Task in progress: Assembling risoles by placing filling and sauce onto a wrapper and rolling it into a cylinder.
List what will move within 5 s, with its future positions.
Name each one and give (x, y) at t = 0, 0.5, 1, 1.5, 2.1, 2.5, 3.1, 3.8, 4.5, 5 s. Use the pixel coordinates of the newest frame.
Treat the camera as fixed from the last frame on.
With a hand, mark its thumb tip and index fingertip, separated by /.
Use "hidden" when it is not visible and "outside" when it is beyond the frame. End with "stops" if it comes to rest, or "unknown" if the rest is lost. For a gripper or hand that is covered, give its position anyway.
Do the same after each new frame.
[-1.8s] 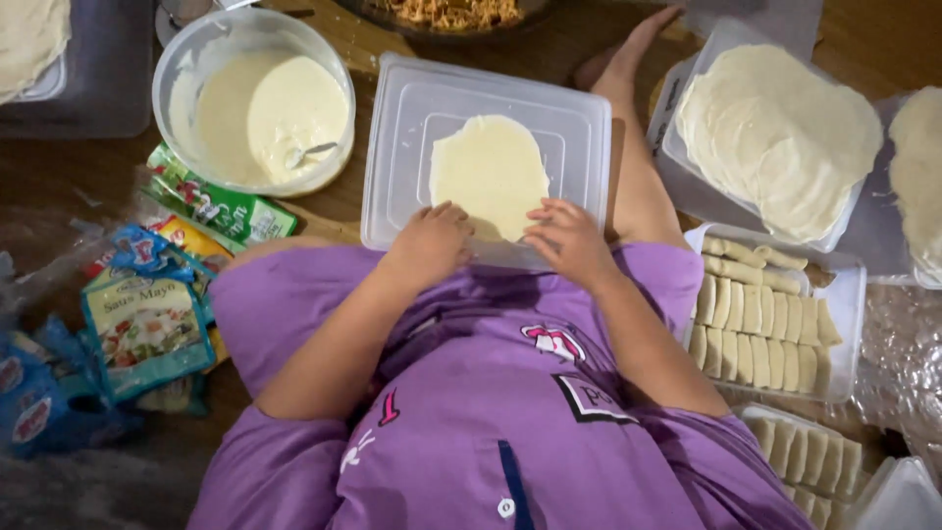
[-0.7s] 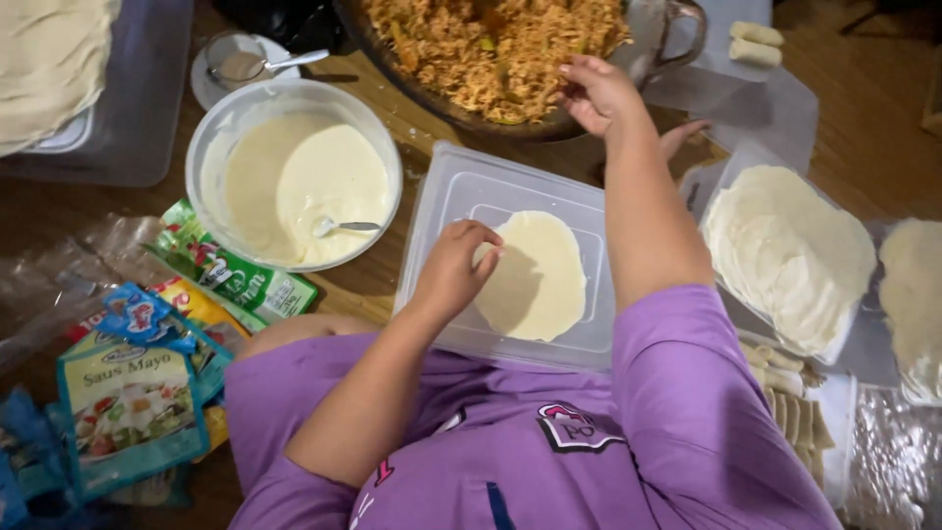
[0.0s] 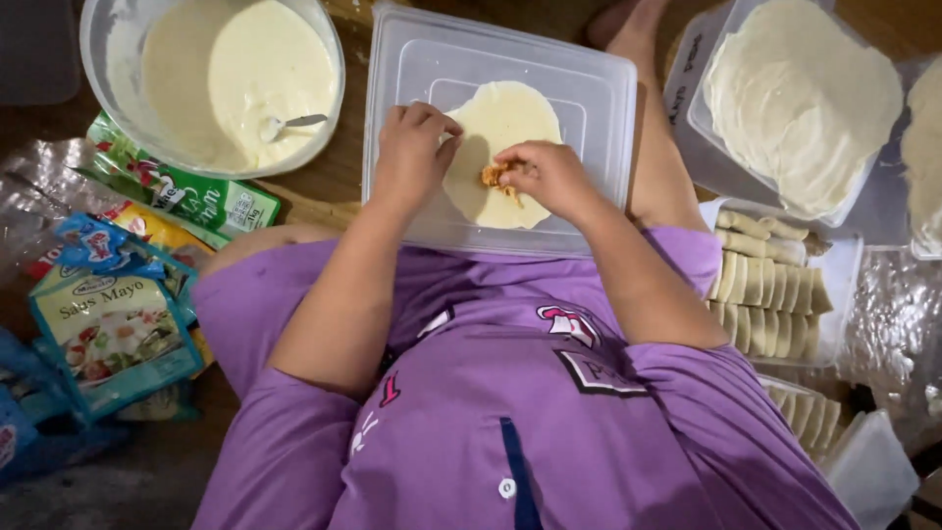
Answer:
portion of orange shredded filling: (497, 177) (505, 180) (507, 181) (501, 180) (522, 186) (522, 186) (522, 186) (506, 178) (514, 180) (521, 176)
left hand: (454, 147)/(456, 140) (482, 185)/(473, 176) (482, 184)/(473, 173) (486, 189)/(480, 174) (496, 161)/(493, 141) (493, 142)/(491, 128) (485, 138)/(481, 127) (500, 155)/(494, 154) (508, 166)/(503, 160) (511, 171)/(501, 169)
right hand: (505, 183)/(501, 167) (513, 196)/(506, 172) (527, 194)/(526, 178) (505, 188)/(515, 180) outside outside outside (511, 169)/(511, 158) (519, 168)/(520, 159) (530, 166)/(534, 155)

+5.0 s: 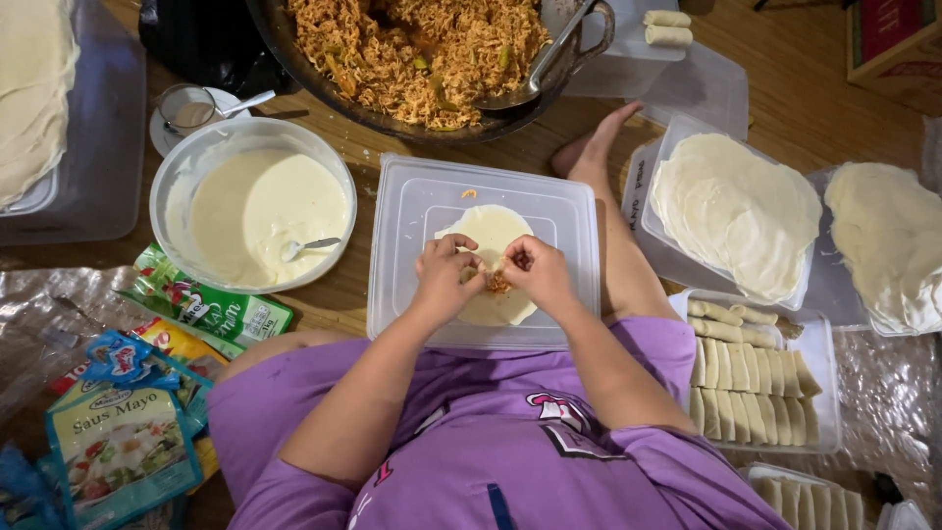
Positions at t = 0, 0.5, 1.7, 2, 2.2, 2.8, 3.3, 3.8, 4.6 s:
metal sauce spoon: (309, 246) (309, 246) (309, 246) (309, 246) (280, 270) (274, 292) (297, 253) (491, 265) (520, 254)
portion of orange shredded filling: (496, 280) (483, 280) (454, 269) stops
left hand: (487, 276)/(479, 275) (449, 277)/(445, 272) (438, 279)/(436, 273) (445, 294)/(428, 262) (419, 292)/(400, 264) (399, 283)/(385, 264) (444, 278)/(442, 269) (408, 235)/(414, 230) (441, 261)/(437, 252)
right hand: (503, 270)/(506, 261) (512, 280)/(512, 268) (446, 127)/(436, 119) (274, 242)/(276, 234) (280, 262)/(285, 258) (270, 283)/(283, 287) (324, 263)/(321, 260) (516, 280)/(515, 274) (538, 276)/(538, 274)

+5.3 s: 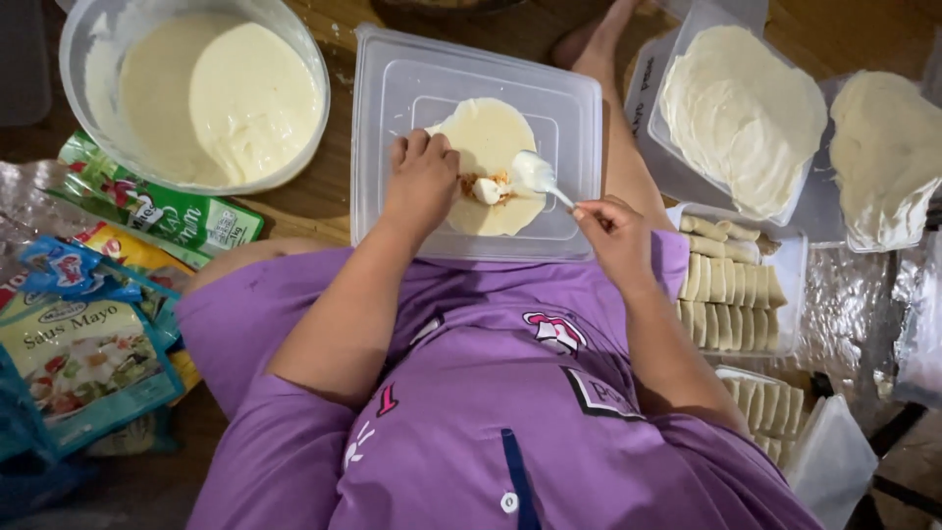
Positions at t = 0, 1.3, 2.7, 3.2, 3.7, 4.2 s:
metal sauce spoon: (548, 183) (285, 146) (161, 104) (161, 104) (223, 133) (279, 120)
left hand: (455, 180)/(448, 166) (380, 110)/(363, 84) (100, 94)/(81, 79) (112, 76)/(96, 72) (153, 85)/(131, 83) (191, 88)/(171, 85)
right hand: (576, 214)/(576, 208) (388, 108)/(384, 95) (281, 50)/(284, 41) (306, 107)/(294, 83) (282, 123)/(301, 107) (332, 103)/(340, 116)

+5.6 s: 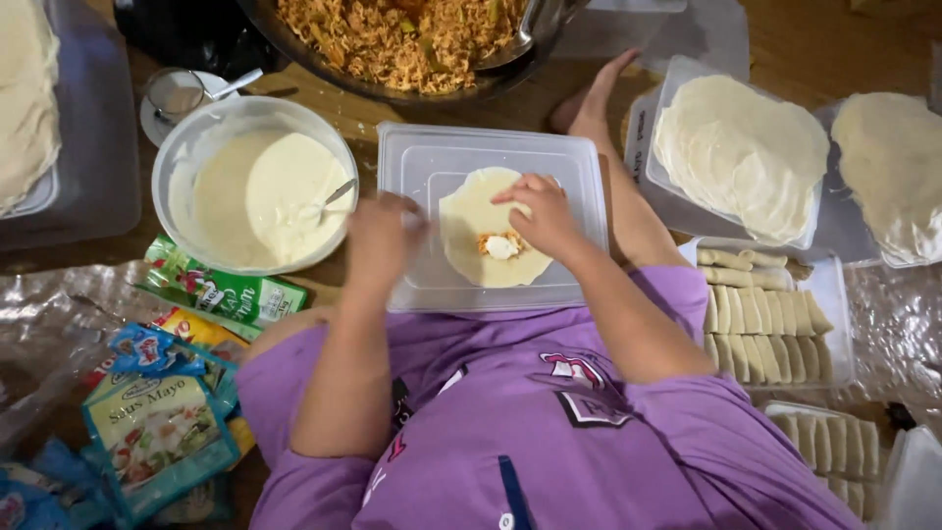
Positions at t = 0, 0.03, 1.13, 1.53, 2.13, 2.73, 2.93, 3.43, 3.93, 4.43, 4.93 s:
left hand: (425, 223)/(419, 216) (438, 241)/(434, 233) (479, 268)/(478, 260) (471, 245)/(470, 239) (476, 248)/(472, 246) (448, 258)/(445, 255) (457, 250)/(459, 248) (506, 280)/(508, 244) (454, 244)/(456, 225) (476, 249)/(471, 232) (481, 254)/(478, 235)
right hand: (512, 217)/(495, 205) (515, 226)/(501, 215) (534, 265)/(532, 259) (527, 242)/(521, 238) (492, 267)/(488, 242) (483, 266)/(471, 251) (512, 262)/(508, 245) (546, 255)/(547, 252) (507, 254)/(503, 251) (500, 250)/(497, 238) (494, 254)/(495, 236)

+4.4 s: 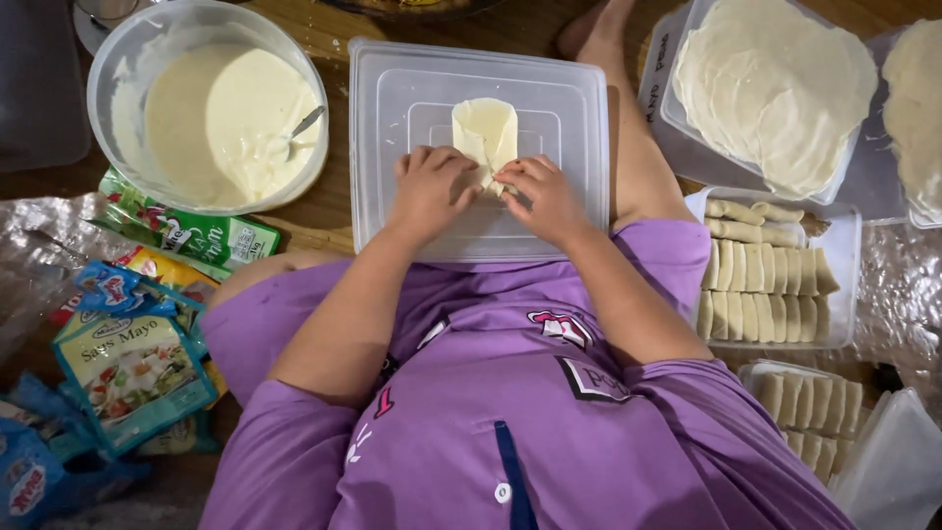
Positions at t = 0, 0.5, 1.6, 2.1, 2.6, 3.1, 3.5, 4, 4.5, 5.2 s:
round pale risoles wrapper: (484, 147) (487, 146) (488, 124) (491, 116) (493, 99) (501, 107) (498, 133) (633, 271) (883, 313) (865, 293)
left hand: (475, 192)/(470, 171) (480, 198)/(478, 174) (474, 125)/(477, 122) (470, 143)/(468, 119) (466, 95)/(467, 84) (482, 104)/(504, 96) (429, 101)/(514, 104) (585, 253)/(602, 223) (299, 194)/(308, 178) (310, 189)/(326, 176)
right hand: (502, 193)/(499, 180) (495, 197)/(497, 176) (511, 137)/(501, 129) (509, 144)/(508, 123) (520, 94)/(515, 91) (499, 93)/(504, 66) (489, 177)/(526, 94) (649, 269)/(639, 242) (861, 317)/(876, 310) (866, 308)/(882, 301)

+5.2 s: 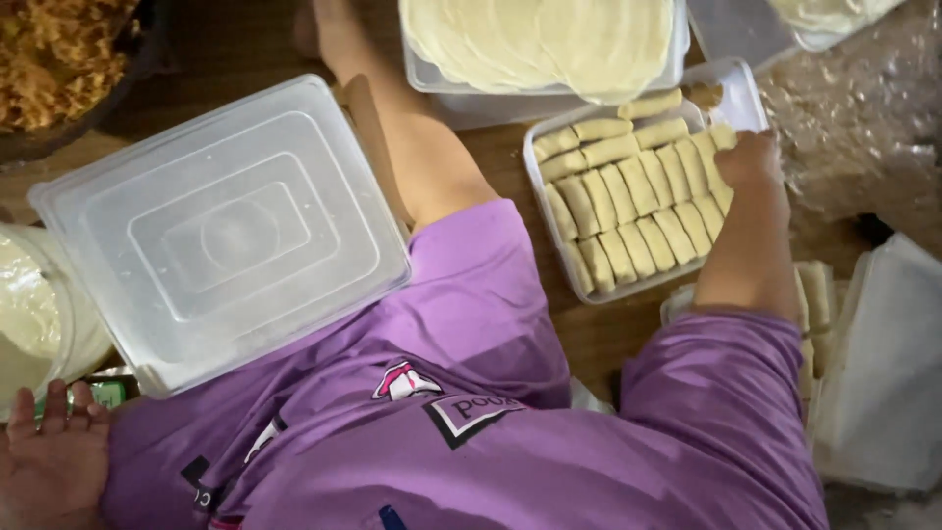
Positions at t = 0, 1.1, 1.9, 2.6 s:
round pale risoles wrapper: hidden (549, 60) (544, 65) (550, 83)
left hand: (1, 428)/(23, 398) outside outside outside
right hand: (729, 157)/(744, 138) (530, 10)/outside (538, 42)/(524, 6) (581, 145)/(573, 125)

